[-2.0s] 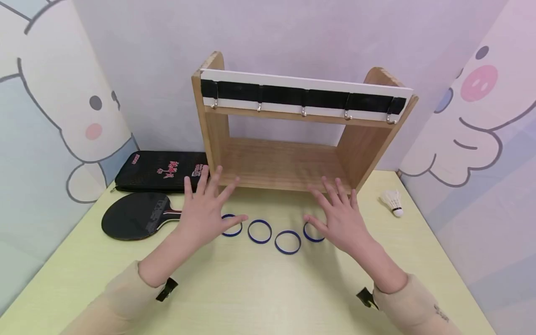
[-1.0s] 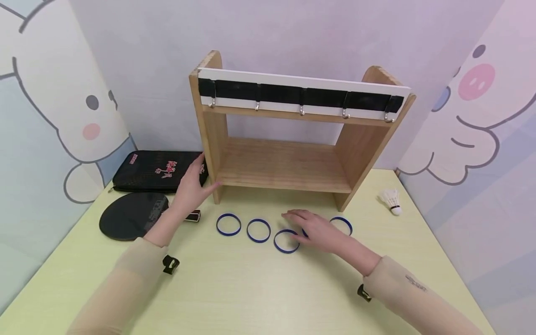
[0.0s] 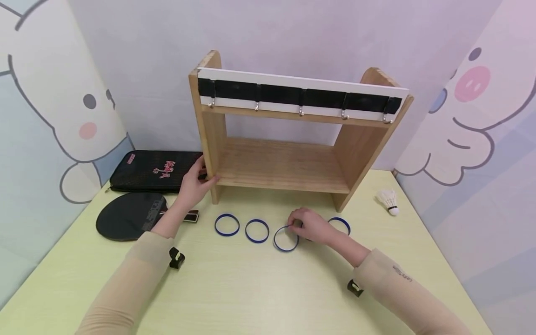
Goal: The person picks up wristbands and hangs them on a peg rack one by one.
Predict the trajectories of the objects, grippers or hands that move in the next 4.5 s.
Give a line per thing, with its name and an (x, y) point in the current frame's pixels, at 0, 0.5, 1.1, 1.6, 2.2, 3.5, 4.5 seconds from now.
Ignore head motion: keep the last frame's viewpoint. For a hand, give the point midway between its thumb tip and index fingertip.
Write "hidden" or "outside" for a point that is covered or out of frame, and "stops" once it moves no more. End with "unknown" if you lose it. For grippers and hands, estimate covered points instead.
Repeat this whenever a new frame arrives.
blue wristband: (286, 239) (288, 229) (279, 214) (257, 188) (229, 139) (213, 121) (213, 121)
right hand: (289, 231) (291, 222) (287, 206) (274, 182) (249, 141) (236, 136) (260, 210)

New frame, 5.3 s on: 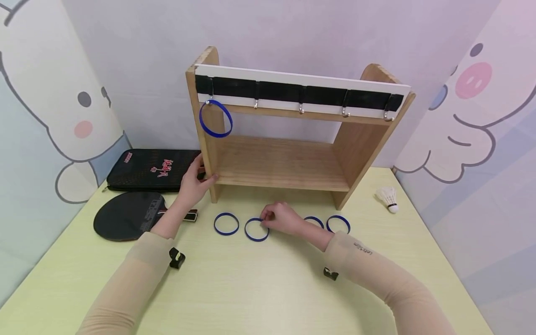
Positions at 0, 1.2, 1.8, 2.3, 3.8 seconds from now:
blue wristband: (257, 229) (265, 212) (267, 186) (264, 145) (261, 121)
right hand: (261, 226) (268, 206) (274, 176) (271, 129) (280, 116)

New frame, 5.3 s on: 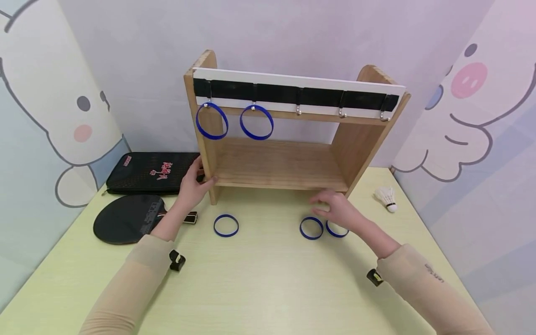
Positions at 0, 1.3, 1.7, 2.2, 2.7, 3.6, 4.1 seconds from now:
blue wristband: (312, 228) (311, 228) (309, 227) (312, 216) (314, 199) (315, 149) (302, 125)
right hand: (312, 209) (313, 222) (313, 218) (316, 208) (321, 190) (324, 131) (310, 106)

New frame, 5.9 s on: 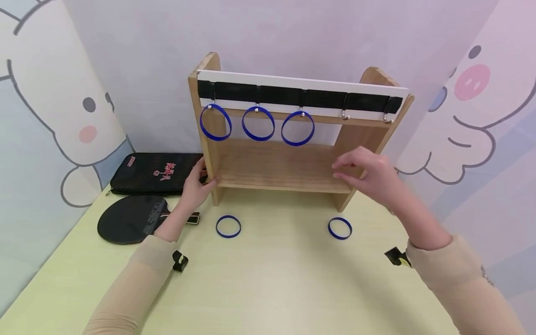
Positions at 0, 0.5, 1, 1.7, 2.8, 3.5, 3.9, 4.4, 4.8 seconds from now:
blue wristband: (340, 228) (340, 228) (340, 228) (340, 228) (336, 211) (339, 181) (343, 151) (345, 126) (339, 130)
right hand: (337, 174) (345, 207) (349, 217) (348, 222) (347, 204) (356, 173) (366, 144) (370, 122) (361, 127)

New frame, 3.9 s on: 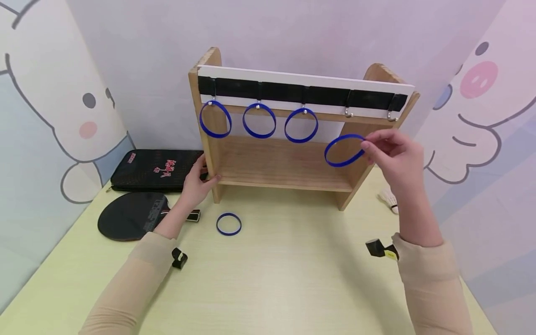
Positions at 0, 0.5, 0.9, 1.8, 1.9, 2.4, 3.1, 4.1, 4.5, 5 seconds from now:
blue wristband: (346, 150) (348, 124) (342, 128) stops
blue wristband: (229, 223) (229, 223) (229, 223) (229, 223) (229, 223) (229, 223) (229, 223) (231, 223) (243, 219) (259, 215)
right hand: (369, 143) (374, 120) (365, 125) (348, 149) (336, 157) (288, 182) (249, 215) (243, 231) (252, 222) (261, 214)

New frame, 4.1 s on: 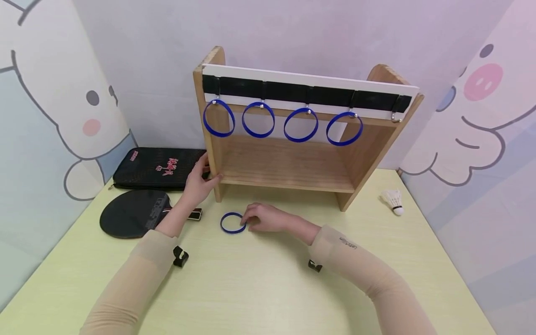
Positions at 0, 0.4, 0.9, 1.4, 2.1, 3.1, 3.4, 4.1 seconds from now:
blue wristband: (233, 222) (244, 218) (261, 214) (279, 208) (319, 186) (394, 137) (395, 133) (385, 132)
right hand: (244, 230) (253, 222) (263, 214) (284, 205) (333, 178) (419, 118) (419, 115) (410, 119)

